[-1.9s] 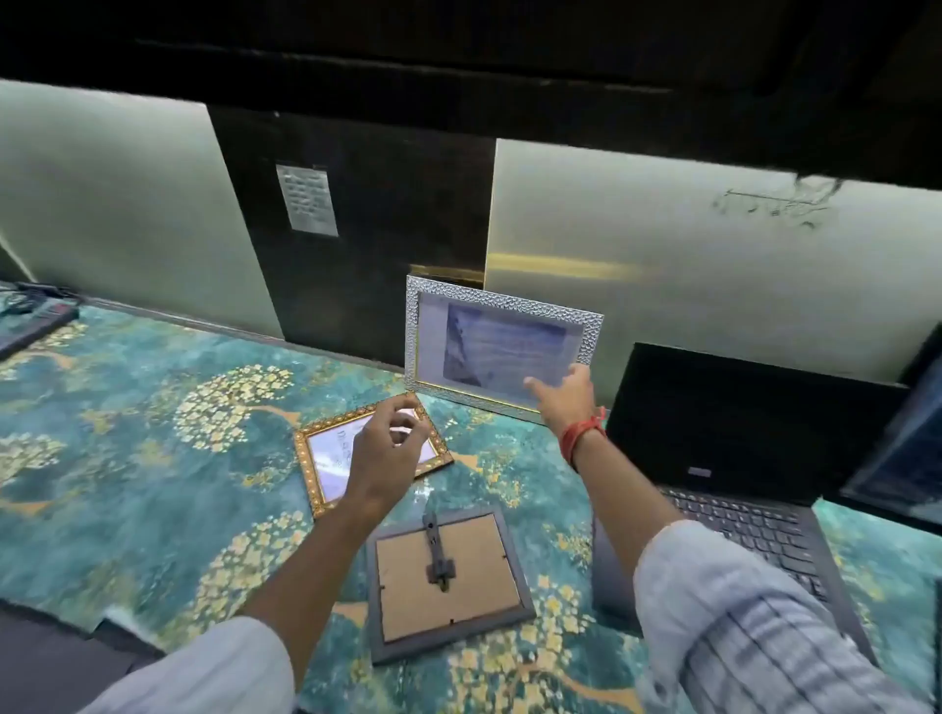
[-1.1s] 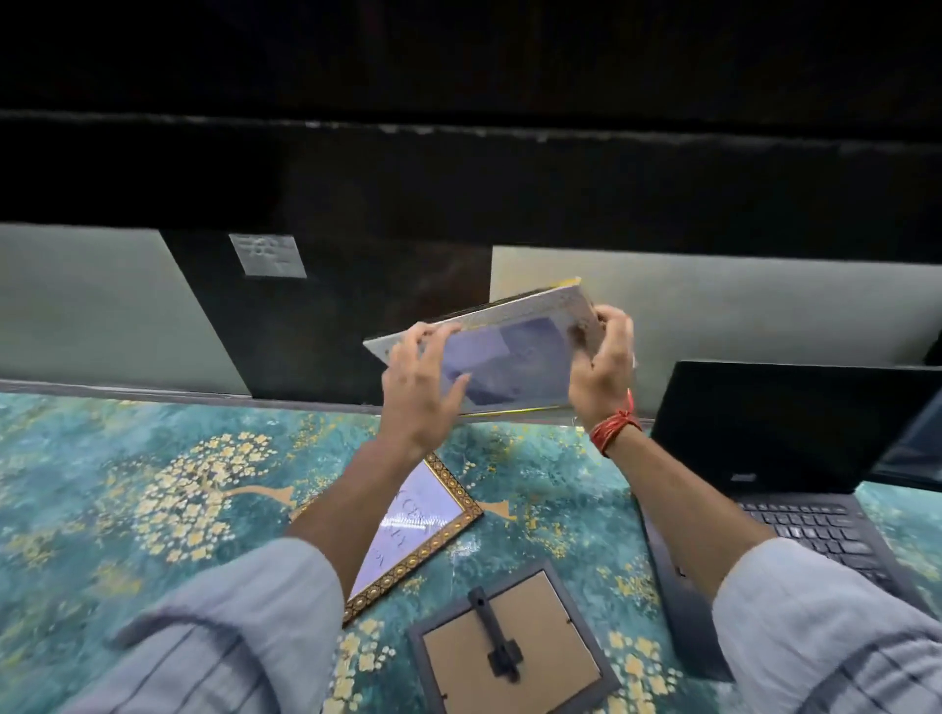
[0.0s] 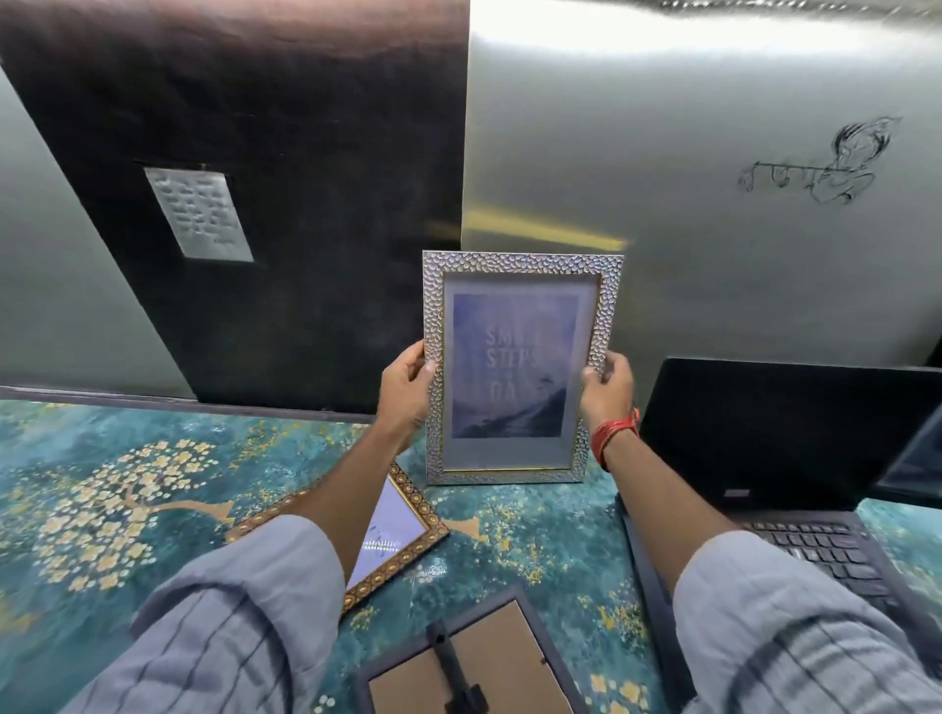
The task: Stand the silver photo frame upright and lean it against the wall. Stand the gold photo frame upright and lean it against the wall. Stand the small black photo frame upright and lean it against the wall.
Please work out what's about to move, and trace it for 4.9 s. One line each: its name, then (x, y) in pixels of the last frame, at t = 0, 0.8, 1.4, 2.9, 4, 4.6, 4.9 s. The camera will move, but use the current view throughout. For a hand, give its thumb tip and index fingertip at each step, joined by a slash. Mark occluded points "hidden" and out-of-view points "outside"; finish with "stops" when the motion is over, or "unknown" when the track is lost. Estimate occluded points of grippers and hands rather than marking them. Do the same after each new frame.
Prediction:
silver photo frame: (515, 368) (541, 366) (544, 362) stops
gold photo frame: (374, 533) (374, 533) (374, 533) (282, 463) (372, 393) stops
small black 'Great Things' frame: (465, 671) (465, 671) (465, 671) (465, 671) (465, 671) (465, 671) outside
left hand: (433, 366)/(446, 346) (453, 389)/(457, 340) (445, 423)/(422, 380) (238, 469)/(245, 446) (311, 394)/(326, 362) (390, 604)/(357, 527) outside/(396, 637)
right hand: (588, 371)/(599, 355) (617, 375)/(620, 362) (561, 405)/(612, 402) (325, 394)/(326, 365) (397, 423)/(443, 388) (409, 584)/(424, 563) (445, 662)/(453, 671)

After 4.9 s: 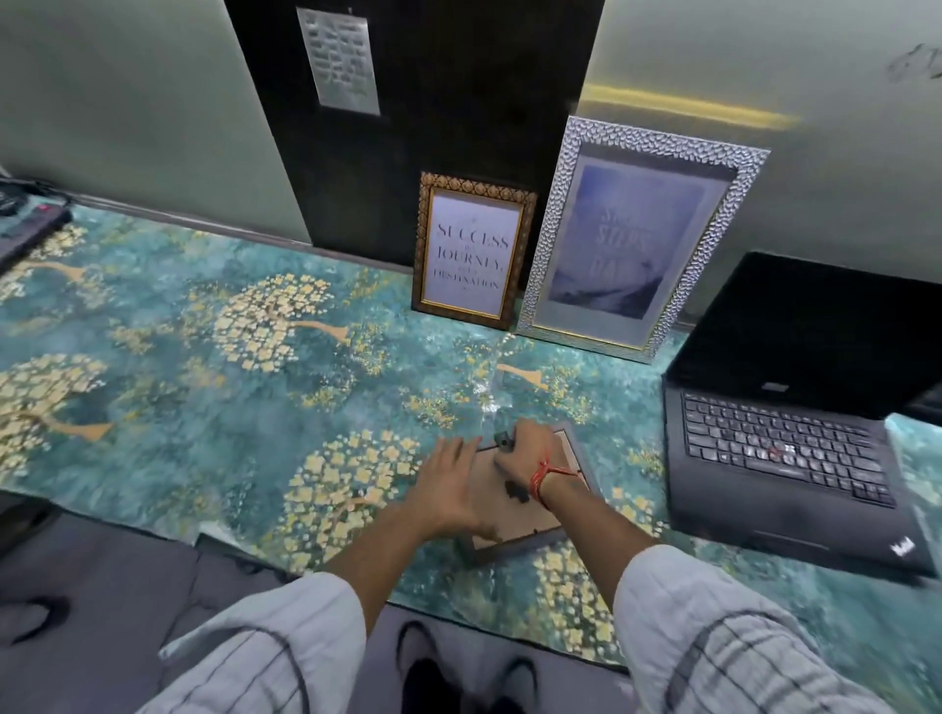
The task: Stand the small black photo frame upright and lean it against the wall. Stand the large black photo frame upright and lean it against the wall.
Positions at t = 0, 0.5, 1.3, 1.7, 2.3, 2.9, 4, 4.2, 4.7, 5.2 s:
small black 'Great Things' frame: (518, 498) (522, 485) (518, 399) (516, 393) (521, 393) (521, 397) (471, 383) stops
large black frame with car picture: (924, 405) (924, 405) (924, 405) (924, 405) (924, 405) (924, 405) (924, 405) (924, 405) (924, 405) outside
left hand: (500, 534)/(472, 434) (488, 572)/(474, 452) (479, 403)/(482, 400) (491, 399)/(483, 401) (451, 317)/(495, 378) (455, 331)/(493, 379) outside outside outside outside
right hand: (509, 452)/(516, 456) (505, 449)/(509, 436) (494, 336)/(503, 344) (557, 302)/(564, 301) (585, 336)/(573, 344) (586, 343)/(572, 358) outside outside outside outside

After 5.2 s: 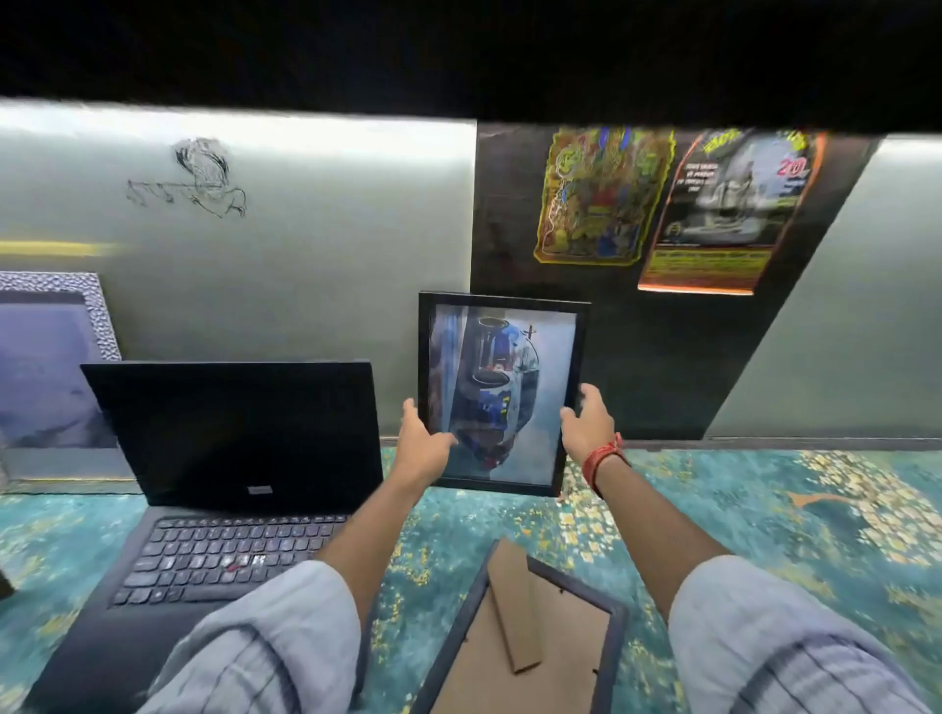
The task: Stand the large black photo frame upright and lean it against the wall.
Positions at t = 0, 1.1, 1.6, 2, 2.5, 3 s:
large black frame with car picture: (497, 395) (487, 419) stops
black 'Stay Focused' frame: (527, 645) (527, 645) (527, 645) (527, 645) (527, 645) (518, 690)
left hand: (454, 439)/(420, 398) (483, 484)/(486, 486) (483, 489)/(466, 471) (458, 506)/(458, 459) (458, 517)/(454, 464) (501, 617)/(463, 547)
right hand: (566, 410)/(579, 388) (494, 363)/(469, 336) (502, 357)/(472, 341) (506, 356)/(475, 339) (498, 396)/(488, 353) (512, 577)/(523, 545)

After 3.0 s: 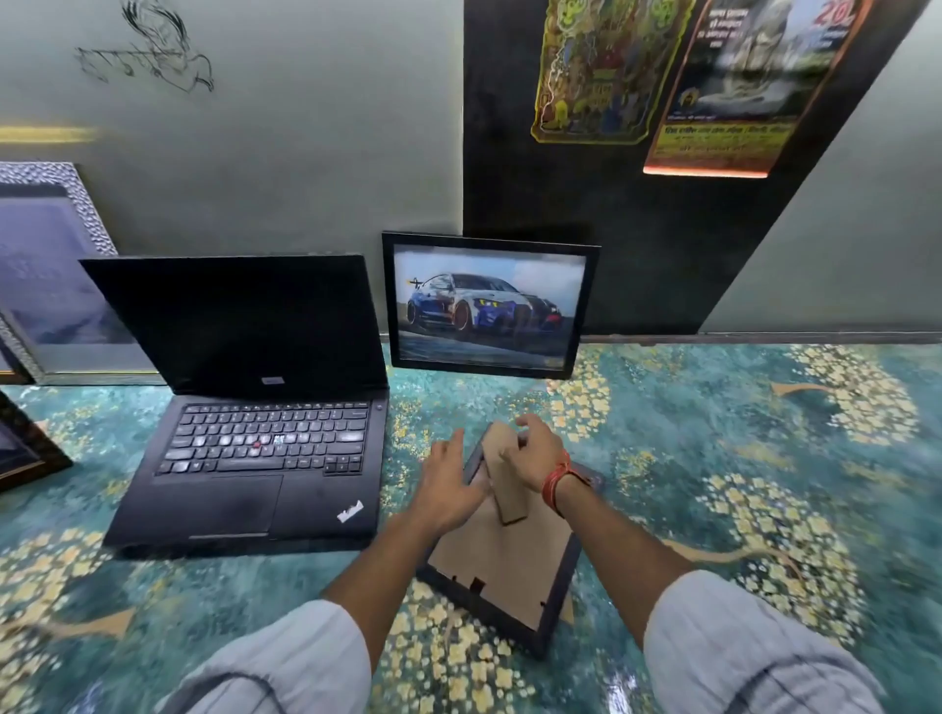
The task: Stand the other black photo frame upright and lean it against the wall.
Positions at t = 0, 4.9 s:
black 'Stay Focused' frame: (508, 539) (532, 450)
left hand: (491, 481)/(459, 426) (487, 429)/(471, 437)
right hand: (503, 451)/(515, 426) (579, 428)/(564, 436)

